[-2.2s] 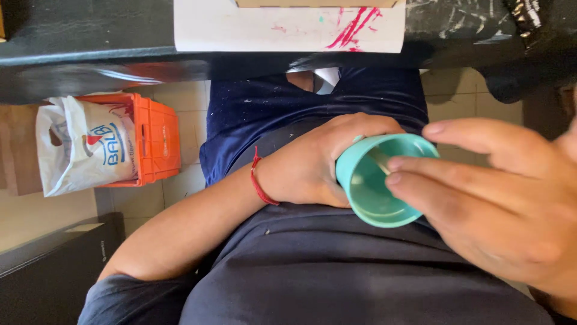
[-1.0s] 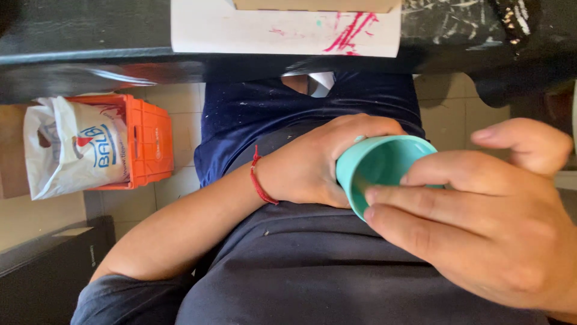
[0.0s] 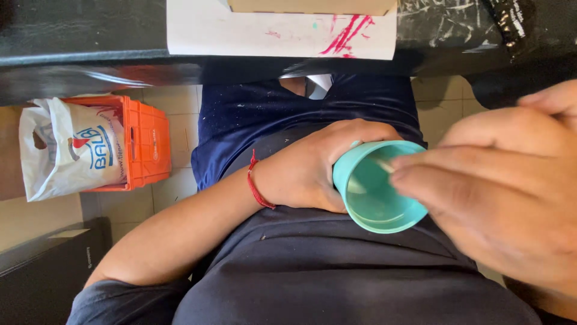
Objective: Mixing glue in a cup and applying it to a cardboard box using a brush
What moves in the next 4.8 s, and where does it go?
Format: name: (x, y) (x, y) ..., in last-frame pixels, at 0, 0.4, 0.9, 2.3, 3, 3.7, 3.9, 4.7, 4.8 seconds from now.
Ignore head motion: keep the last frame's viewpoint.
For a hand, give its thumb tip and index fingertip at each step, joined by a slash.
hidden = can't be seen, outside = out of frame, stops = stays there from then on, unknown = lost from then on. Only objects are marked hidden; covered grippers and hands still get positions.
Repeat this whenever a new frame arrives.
turquoise plastic cup: (379, 184) (371, 180) (383, 203) (388, 198) (389, 189) (380, 183) (394, 166) outside outside
flat paintbrush with orange bristles: (386, 166) (366, 190) (404, 201) (433, 193) (412, 224) (384, 180) (427, 162) outside outside
left hand: (377, 213)/(402, 148) (379, 213)/(397, 155) (385, 212)/(405, 159) (388, 201)/(403, 156) (384, 209)/(401, 149) (389, 206)/(406, 146) (395, 203)/(407, 131) outside outside
right hand: (416, 166)/(398, 180) (392, 198)/(378, 207) (441, 202)/(424, 193) (472, 170)/(464, 156) (462, 257)/(452, 240) (423, 184)/(399, 187) (473, 193)/(465, 179) outside outside

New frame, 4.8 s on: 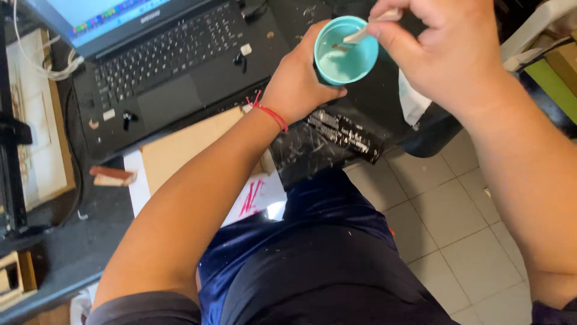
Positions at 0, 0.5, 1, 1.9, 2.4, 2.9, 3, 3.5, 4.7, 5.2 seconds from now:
turquoise plastic cup: (345, 51) (332, 43) (332, 43) (332, 42) (332, 43) (330, 50) stops
flat paintbrush with orange bristles: (362, 32) (353, 30) (343, 36) (344, 38) (342, 40) (470, 82) (464, 100) (438, 101) (431, 101) (441, 104)
white paper tissue: (412, 102) (412, 102) (412, 102) (412, 102) (412, 102) (412, 102) (412, 102) (417, 81) (428, 83) (428, 80)
left hand: (344, 96)/(334, 26) (337, 80)/(324, 29) (335, 82)/(323, 30) (335, 83)/(324, 34) (336, 83)/(324, 34) (323, 89)/(312, 36) (319, 88)/(302, 73) (403, 111)/(402, 109) (425, 139)/(428, 87) (429, 151)/(427, 85)
right hand: (372, 25)/(376, 26) (364, 35)/(375, 41) (369, 45)/(354, 29) (354, 47)/(352, 39) (350, 38)/(347, 36) (483, 99)/(476, 97) (479, 115)/(471, 111) (450, 118)/(445, 106) (446, 118)/(437, 105) (446, 118)/(438, 100)

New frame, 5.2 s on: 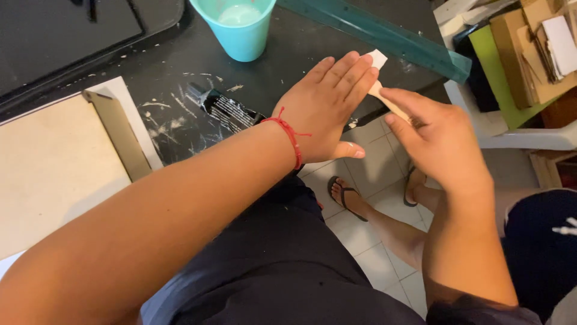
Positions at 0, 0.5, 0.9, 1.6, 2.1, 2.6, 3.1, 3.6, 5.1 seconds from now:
flat paintbrush with orange bristles: (388, 101) (384, 93) (382, 93) (383, 97) (384, 97) (385, 98) (382, 97) (397, 112) (374, 74)
white paper tissue: (376, 60) (384, 60) (384, 62) (384, 68) (384, 67) (382, 67) (380, 66) (374, 67) (357, 83)
left hand: (366, 156)/(375, 71) (365, 159)/(380, 71) (366, 162)/(374, 77) (367, 157)/(376, 79) (366, 156)/(378, 79) (364, 155)/(378, 77) (365, 150)/(376, 75) (369, 140)/(376, 62) (342, 100)/(343, 72)
right hand: (391, 120)/(384, 94) (397, 117)/(384, 92) (388, 114)/(380, 99) (387, 113)/(382, 105) (388, 113)/(383, 108) (389, 115)/(385, 109) (384, 115)/(381, 109) (403, 134)/(402, 122) (392, 80)/(384, 88)

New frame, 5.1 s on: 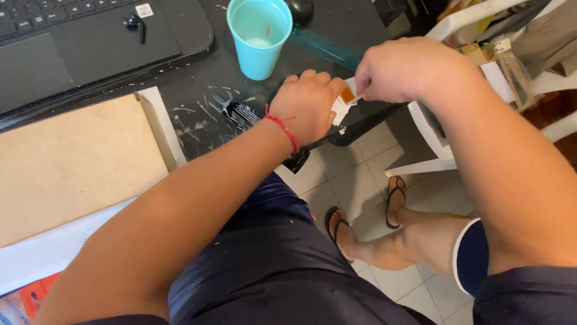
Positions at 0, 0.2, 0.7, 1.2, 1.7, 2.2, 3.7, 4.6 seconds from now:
flat paintbrush with orange bristles: (358, 92) (369, 88) (358, 89) (389, 83) (385, 140) (404, 157) (367, 240) (346, 254)
left hand: (333, 115)/(334, 94) (332, 116)/(327, 97) (331, 117)/(326, 97) (339, 122)/(337, 73) (379, 147)/(358, 142) (342, 120)/(372, 110) outside outside
right hand: (371, 95)/(366, 103) (376, 88)/(376, 97) (356, 85)/(371, 88) (391, 83)/(396, 95) (395, 145)/(389, 144) (423, 188)/(413, 183) (368, 297)/outside outside

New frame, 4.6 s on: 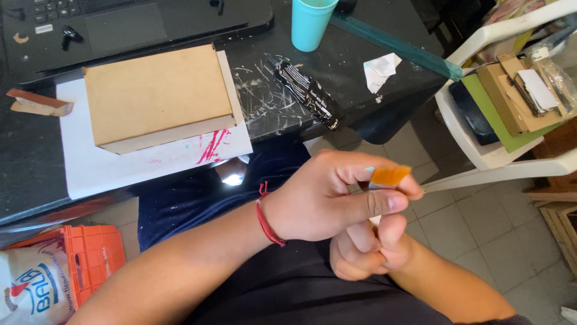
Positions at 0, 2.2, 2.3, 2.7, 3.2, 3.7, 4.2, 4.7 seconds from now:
flat paintbrush with orange bristles: (379, 206) (370, 64) stops
tan cardboard box: (159, 98) (175, 95) (169, 93) (170, 93) (181, 97) (188, 93) (179, 91) (174, 93)
left hand: (399, 199)/(415, 190) (69, 103)/(87, 71) (36, 82)/(81, 64) (57, 79)/(85, 62) (52, 88)/(88, 71) (115, 128)/(67, 77) (147, 140)/(89, 90) (141, 146)/(120, 113)
right hand: (402, 219)/(375, 249) (248, 71)/(248, 43) (226, 70)/(229, 44) (216, 83)/(222, 42) (219, 97)/(222, 46) (212, 91)/(200, 37) (217, 95)/(220, 40) (218, 134)/(193, 99)

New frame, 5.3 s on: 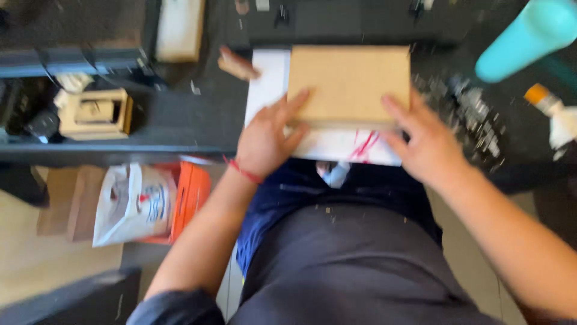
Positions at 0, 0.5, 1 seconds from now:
tan cardboard box: (349, 87) (353, 84) (421, 82)
left hand: (306, 129)/(304, 88) (303, 107)/(284, 85) (353, 123)/(341, 80)
right hand: (384, 136)/(386, 98) (399, 123)/(418, 83) (502, 135)/(526, 83)

